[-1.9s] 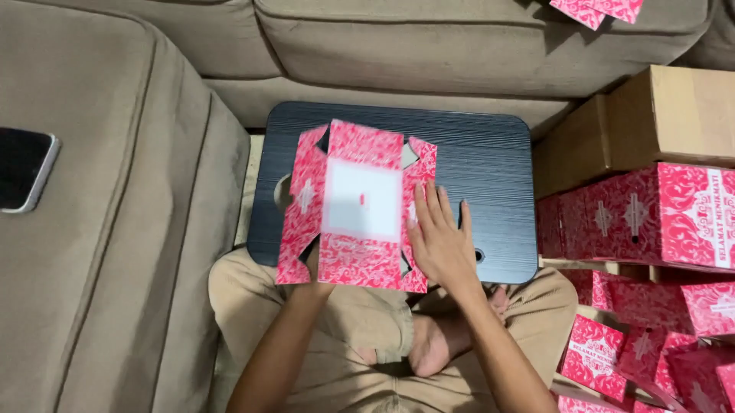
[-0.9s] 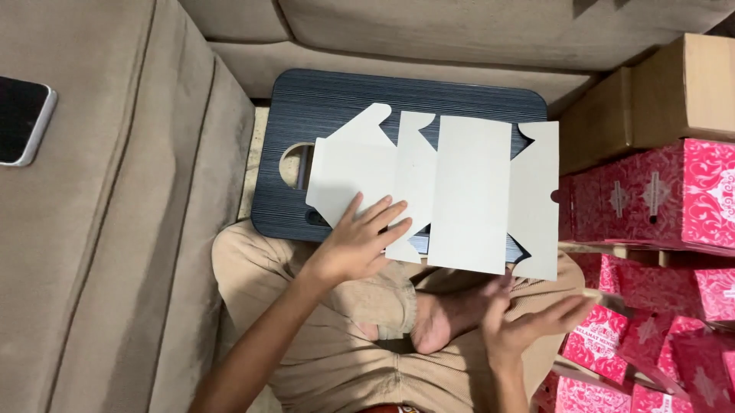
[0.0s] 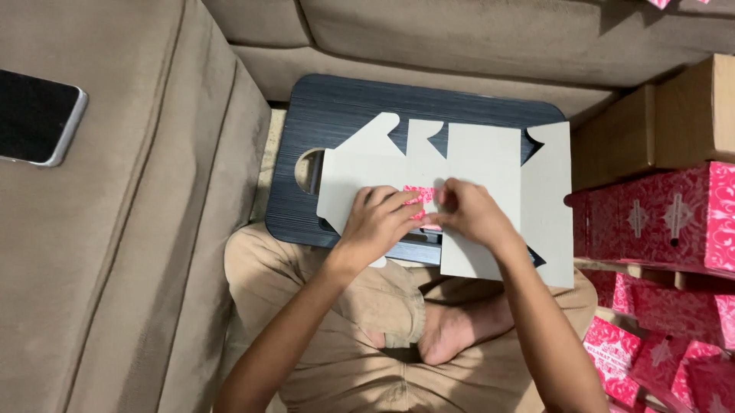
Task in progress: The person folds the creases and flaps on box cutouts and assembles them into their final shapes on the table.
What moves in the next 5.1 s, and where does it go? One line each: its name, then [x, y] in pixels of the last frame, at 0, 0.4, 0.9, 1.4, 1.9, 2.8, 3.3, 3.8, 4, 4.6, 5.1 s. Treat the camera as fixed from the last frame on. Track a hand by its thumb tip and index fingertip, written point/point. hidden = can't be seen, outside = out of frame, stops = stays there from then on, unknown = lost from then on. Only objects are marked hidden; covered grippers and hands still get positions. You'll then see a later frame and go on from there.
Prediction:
pink patterned cardboard box cutout: [450, 193] [447, 196] [451, 201] [461, 202] [450, 191] [441, 199] [436, 200] stops
left hand: [419, 222]/[421, 210] [415, 218]/[420, 213] [424, 222]/[406, 150] [428, 222]/[425, 179] [431, 209]/[418, 144] [423, 227]/[422, 175] [431, 246]/[423, 173] [430, 233]/[420, 180] [445, 234]/[447, 175] [446, 233]/[458, 189] [448, 218]/[448, 182]
right hand: [426, 222]/[442, 205] [423, 160]/[433, 146] [461, 190]/[427, 178] [424, 202]/[425, 166] [504, 158]/[521, 142] [480, 165]/[510, 153] [500, 164]/[497, 156] [470, 189]/[453, 170] [473, 209]/[451, 187] [476, 261]/[482, 263] [473, 205]/[480, 188]

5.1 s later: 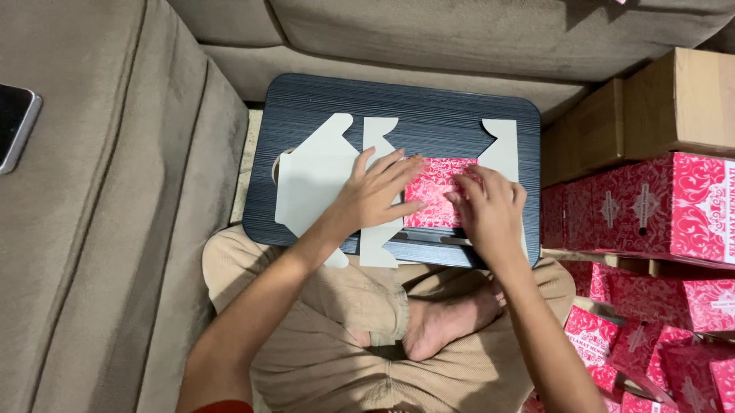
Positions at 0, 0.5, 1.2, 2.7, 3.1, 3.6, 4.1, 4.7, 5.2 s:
pink patterned cardboard box cutout: [409, 193] [405, 196] [382, 180] [352, 173] [359, 171] stops
left hand: [425, 209]/[425, 173] [436, 205]/[441, 173] [423, 202]/[430, 153] [441, 167]/[438, 137] [436, 157]/[449, 132] [450, 155]/[452, 137] [451, 197]/[458, 166] [453, 213]/[461, 165] [465, 220]/[449, 179]
right hand: [449, 195]/[456, 178] [448, 188]/[448, 166] [504, 224]/[507, 186] [449, 201]/[469, 176] [446, 206]/[483, 164] [442, 209]/[476, 165] [446, 212]/[451, 176] [444, 222]/[460, 166] [484, 199]/[484, 166]

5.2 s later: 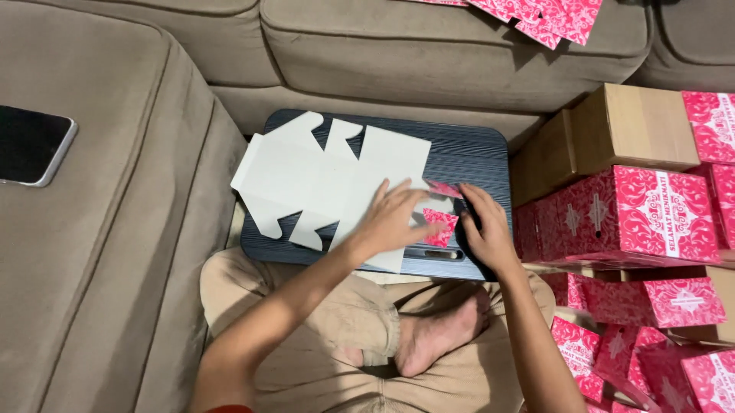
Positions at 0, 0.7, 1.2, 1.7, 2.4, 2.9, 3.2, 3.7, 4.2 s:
pink patterned cardboard box cutout: [350, 189] [376, 200] [376, 189] [376, 191] [372, 190] [374, 188] [374, 184] [373, 188] [374, 190]
left hand: [447, 232]/[431, 198] [371, 267]/[383, 260] [403, 235]/[408, 233] [407, 230]/[409, 233] [410, 235]/[413, 237] [397, 230]/[402, 223] [390, 223]/[397, 226] [391, 226]/[396, 228] [397, 228]/[402, 229]
right hand: [464, 215]/[461, 185] [464, 280]/[450, 252] [429, 254]/[427, 247] [428, 242]/[424, 235] [424, 240]/[422, 234] [430, 234]/[430, 228] [440, 237]/[432, 228] [448, 231]/[438, 228] [447, 231]/[436, 231]

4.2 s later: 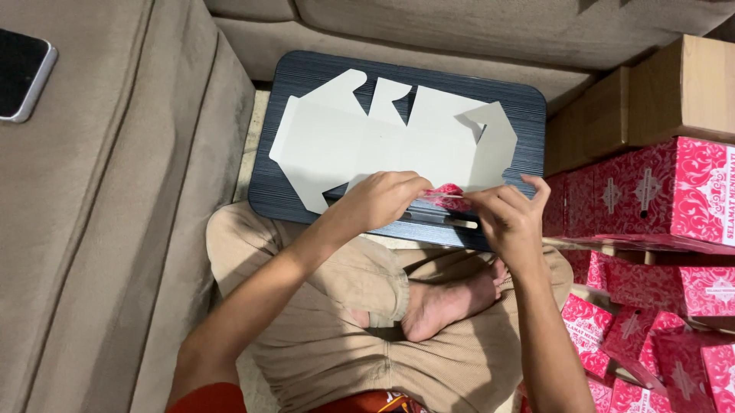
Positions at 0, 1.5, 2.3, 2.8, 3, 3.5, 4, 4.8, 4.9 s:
pink patterned cardboard box cutout: [399, 149] [395, 148] [387, 151] [401, 134] [401, 130] [445, 153] [430, 178] [434, 212] [429, 212]
left hand: [422, 193]/[427, 195] [428, 193]/[444, 192] [438, 212]/[448, 206] [429, 205]/[430, 199] [430, 133]/[443, 161] [466, 174]/[468, 149] [466, 212]/[454, 174] [465, 241]/[449, 198] [464, 247]/[460, 209]
right hand: [475, 199]/[464, 199] [464, 197]/[459, 195] [451, 201]/[457, 200] [461, 206]/[460, 209] [453, 221]/[456, 226] [498, 226]/[479, 244] [524, 232]/[527, 229] [502, 248]/[526, 261] [494, 246]/[506, 264]

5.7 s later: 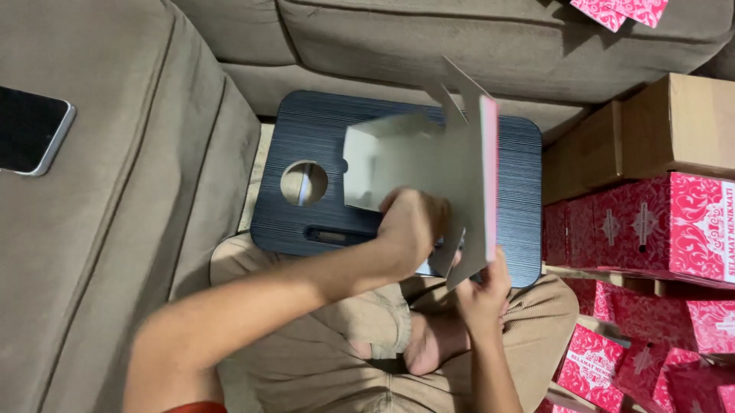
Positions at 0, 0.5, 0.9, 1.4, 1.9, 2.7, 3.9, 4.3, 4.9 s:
pink patterned cardboard box cutout: [434, 166] [452, 184] [463, 180] [479, 175] [478, 183] [465, 169] [477, 192] stops
left hand: [423, 230]/[418, 225] [383, 206]/[409, 198] [398, 214]/[399, 203] [414, 228]/[415, 217] [415, 231]/[411, 222] [415, 226]/[407, 221] [414, 227]/[407, 220] [418, 234]/[411, 226] [421, 236]/[416, 227]
right hand: [454, 255]/[468, 250] [452, 270]/[456, 256] [492, 240]/[482, 236] [472, 220]/[458, 215] [459, 226]/[451, 223] [457, 225]/[450, 217] [447, 228]/[442, 229] [459, 234]/[460, 231] [449, 235]/[440, 229]

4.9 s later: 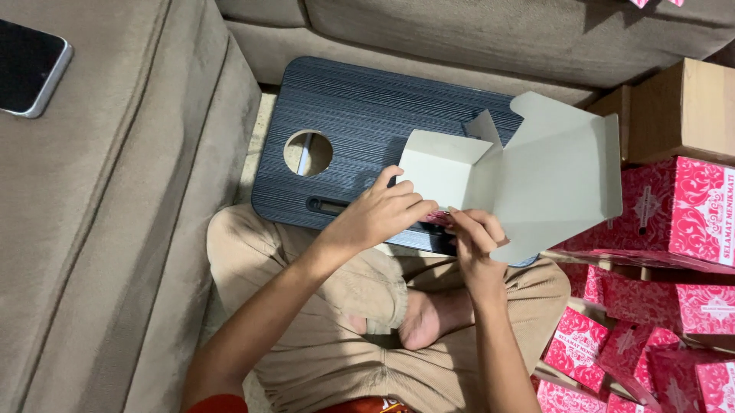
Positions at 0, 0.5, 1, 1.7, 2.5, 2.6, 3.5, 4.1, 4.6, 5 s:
pink patterned cardboard box cutout: [496, 179] [479, 177] [515, 194] [466, 186] [481, 213] [471, 217] [465, 161] [470, 168] [463, 167] [463, 166]
left hand: [430, 221]/[426, 211] [432, 214]/[422, 211] [456, 115]/[467, 143] [481, 268]/[494, 258] [476, 273]/[488, 240] [466, 269]/[471, 232] [411, 168]/[408, 184] [431, 147]/[439, 112] [434, 141]/[428, 114] [433, 136]/[431, 111]
right hand: [458, 220]/[450, 215] [452, 231]/[440, 207] [462, 239]/[444, 219] [568, 321]/[531, 245] [490, 280]/[512, 264] [487, 275]/[488, 266] [523, 168]/[517, 175] [515, 179]/[516, 172] [505, 187]/[511, 183] [503, 187]/[510, 186]

